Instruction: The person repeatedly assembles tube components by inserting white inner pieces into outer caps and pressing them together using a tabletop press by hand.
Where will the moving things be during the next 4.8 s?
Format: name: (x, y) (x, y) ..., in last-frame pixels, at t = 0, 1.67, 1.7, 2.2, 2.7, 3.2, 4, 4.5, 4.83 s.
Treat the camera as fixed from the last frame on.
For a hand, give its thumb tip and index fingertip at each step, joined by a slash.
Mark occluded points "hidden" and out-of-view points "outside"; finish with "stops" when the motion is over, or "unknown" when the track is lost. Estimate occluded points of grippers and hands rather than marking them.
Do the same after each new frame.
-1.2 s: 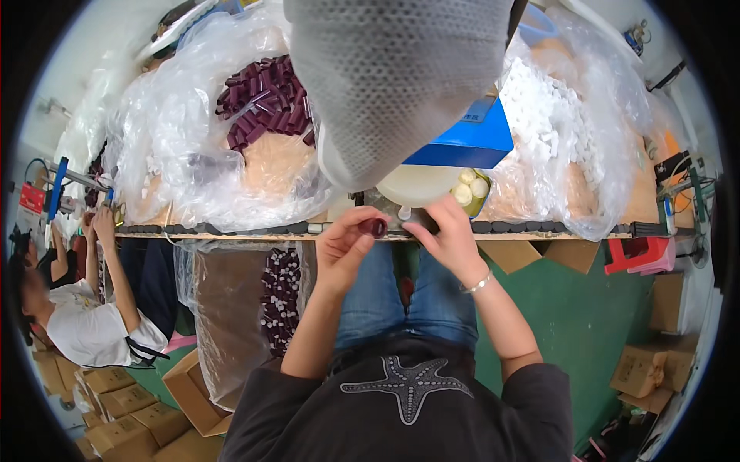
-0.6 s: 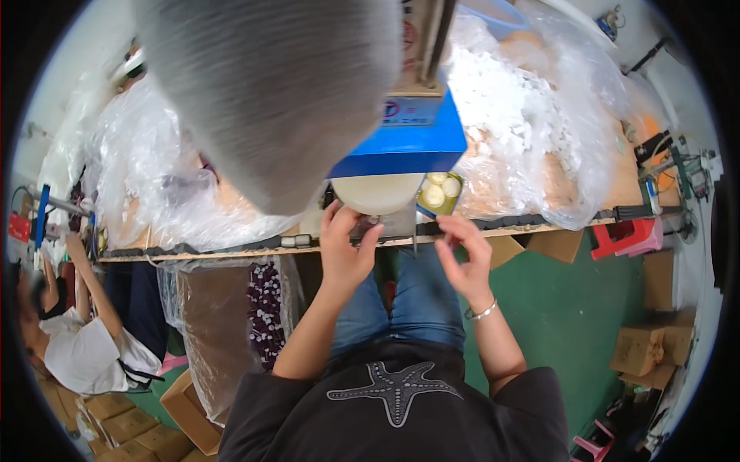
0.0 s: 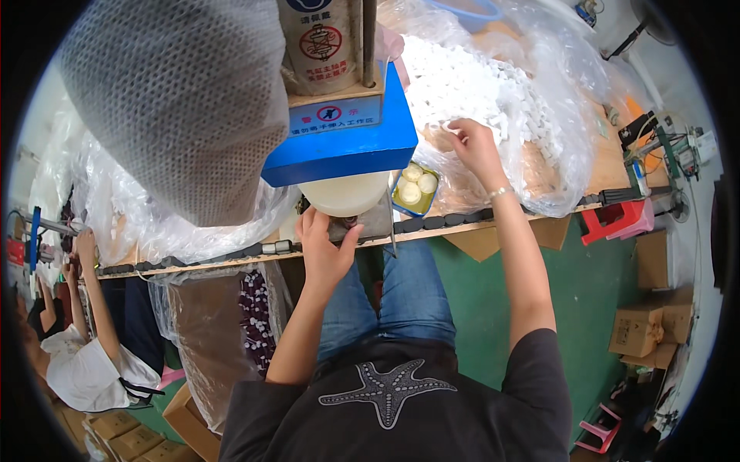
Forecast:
white inner piece: hidden hidden hidden hidden hidden hidden (413, 217) (384, 214) (355, 226)
purple tube cap: hidden hidden hidden hidden hidden hidden hidden (253, 233) (294, 243)
left hand: (356, 228)/(345, 209) (356, 227)/(352, 209) (356, 227)/(353, 208) (346, 247)/(328, 221) (348, 229)/(342, 212) (341, 229)/(336, 205) (246, 141)/(235, 136) (257, 226)/(248, 225) (303, 245)/(287, 232)
right hand: (453, 134)/(453, 126) (356, 216)/(359, 203) (355, 218)/(359, 204) (410, 239)/(415, 209) (448, 123)/(450, 117) (442, 121)/(443, 108) (425, 220)/(424, 211) (390, 215)/(387, 204) (359, 234)/(357, 216)

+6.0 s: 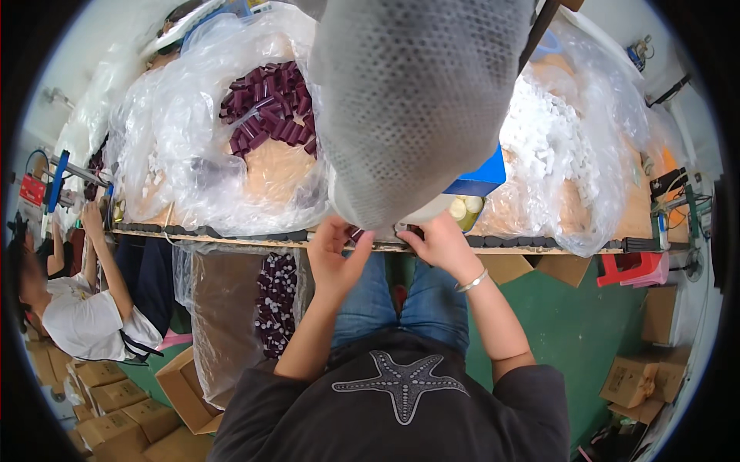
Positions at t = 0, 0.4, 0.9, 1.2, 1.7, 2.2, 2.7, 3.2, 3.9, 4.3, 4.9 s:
purple tube cap: (355, 234) (369, 229) (392, 224) (394, 225) (397, 227) (398, 227) (399, 228) (400, 227) (399, 227) hidden hidden
white inner piece: hidden hidden hidden hidden (459, 211) (431, 216) (402, 222) (400, 223) (400, 224) (294, 288) hidden
left hand: (371, 234)/(363, 213) (367, 236)/(378, 217) (394, 229)/(391, 208) (401, 231)/(399, 220) (403, 236)/(401, 222) (398, 237)/(404, 214) (394, 235)/(400, 212) (399, 240)/(392, 213) (400, 233)/(397, 218) (294, 296)/(286, 289) (311, 150)/(313, 140)
right hand: (403, 235)/(404, 221) (434, 226)/(439, 207) (512, 167)/(509, 164) (476, 194)/(478, 190) (466, 214)/(468, 211) (403, 225)/(410, 209) (399, 231)/(409, 219) (425, 249)/(436, 216) (484, 151)/(488, 141) (493, 153)/(496, 144) (402, 227)/(408, 227)

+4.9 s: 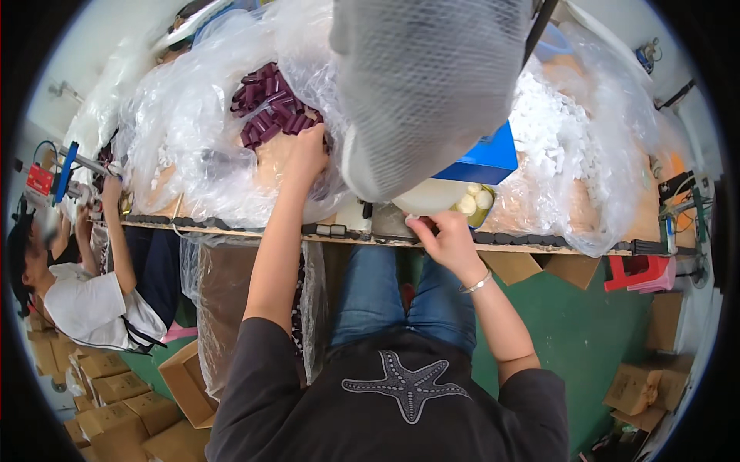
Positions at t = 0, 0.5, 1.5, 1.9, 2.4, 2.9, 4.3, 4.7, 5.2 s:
purple tube cap: hidden hidden (379, 218) (396, 219) (403, 218) (408, 220) (396, 216) hidden hidden
left hand: (321, 144)/(324, 134) (280, 199)/(270, 181) (385, 230)/(383, 205) (399, 227)/(399, 200) (402, 225)/(410, 203) (411, 226)/(409, 208) (405, 222)/(398, 206) (269, 311)/(260, 307) (277, 144)/(276, 134)
right hand: (411, 221)/(418, 221) (426, 224)/(433, 215) (552, 186)/(551, 172) (469, 210)/(470, 204) (483, 211)/(487, 201) (439, 211)/(452, 187) (505, 145)/(509, 139) (507, 142)/(513, 140) (518, 158)/(519, 155)

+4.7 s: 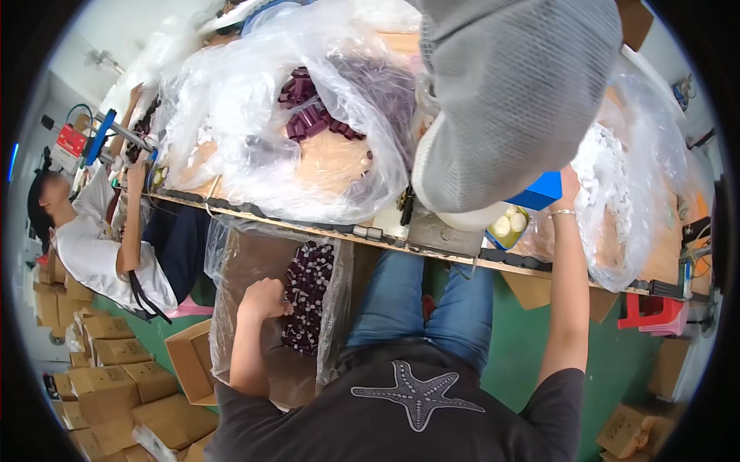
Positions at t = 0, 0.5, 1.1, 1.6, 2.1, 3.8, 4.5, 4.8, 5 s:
purple tube cap: hidden hidden (374, 200) (438, 232) stops
white inner piece: hidden hidden hidden hidden hidden (517, 221) (448, 232) stops
left hand: (293, 301)/(284, 296) (325, 140)/(325, 129) (374, 212)/(378, 191) (443, 239)/(444, 222) (450, 243)/(444, 234) (449, 243)/(446, 234) (443, 248)/(445, 233) (444, 254)/(436, 229) (445, 239)/(444, 223)
right hand: (548, 171)/(553, 170) (556, 188)/(558, 185) (459, 234)/(461, 229) (453, 247)/(460, 229) (498, 272)/(506, 255) (517, 223)/(520, 222) (450, 248)/(461, 230) (505, 273)/(518, 252) (551, 206)/(555, 198)

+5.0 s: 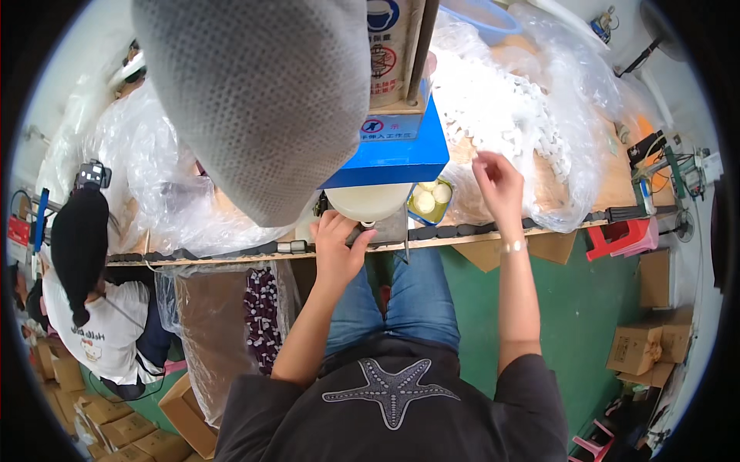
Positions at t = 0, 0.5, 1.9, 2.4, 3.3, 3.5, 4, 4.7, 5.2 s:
purple tube cap: hidden hidden (340, 233) (371, 225) (363, 224) (365, 223) (358, 226) (373, 226) (363, 227)
left hand: (371, 232)/(365, 216) (259, 326)/(251, 322) (340, 238)/(336, 221) (378, 230)/(375, 212) (367, 233)/(368, 217) (366, 233)/(369, 218) (368, 235)/(366, 214) (380, 234)/(375, 221) (371, 233)/(370, 218)
right hand: (475, 167)/(477, 158) (465, 149)/(466, 141) (444, 201)/(447, 185) (491, 214)/(494, 201) (529, 191)/(529, 182) (537, 182)/(536, 173) (551, 168)/(550, 164) (548, 148)/(552, 139) (481, 197)/(491, 183)

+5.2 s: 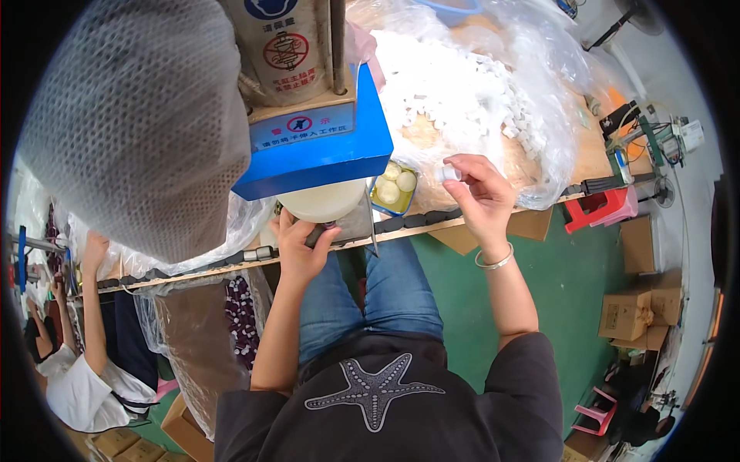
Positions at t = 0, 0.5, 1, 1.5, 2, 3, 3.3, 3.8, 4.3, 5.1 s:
white inner piece: (449, 173) (400, 184) (369, 200) (335, 218) (333, 220) hidden hidden hidden hidden hidden
white inner piece: hidden hidden hidden hidden hidden hidden (399, 183) (339, 221) (334, 221) (331, 225)
purple tube cap: hidden hidden hidden hidden hidden hidden hidden (240, 234) (292, 235) (291, 231)
left hand: (334, 231)/(331, 216) (338, 230)/(331, 219) (339, 232)/(335, 216) (340, 235)/(332, 214) (339, 229)/(328, 209) (212, 187)/(205, 186) (203, 175)/(194, 170) (244, 246)/(235, 224) (300, 245)/(288, 223) (299, 239)/(288, 217)
right hand: (443, 181)/(452, 166) (400, 193)/(403, 190) (336, 221)/(337, 198) (346, 235)/(352, 206) (418, 129)/(418, 118) (436, 113)/(436, 110) (406, 176)/(400, 172) (335, 226)/(332, 205) (329, 231)/(334, 218) (334, 229)/(346, 214)

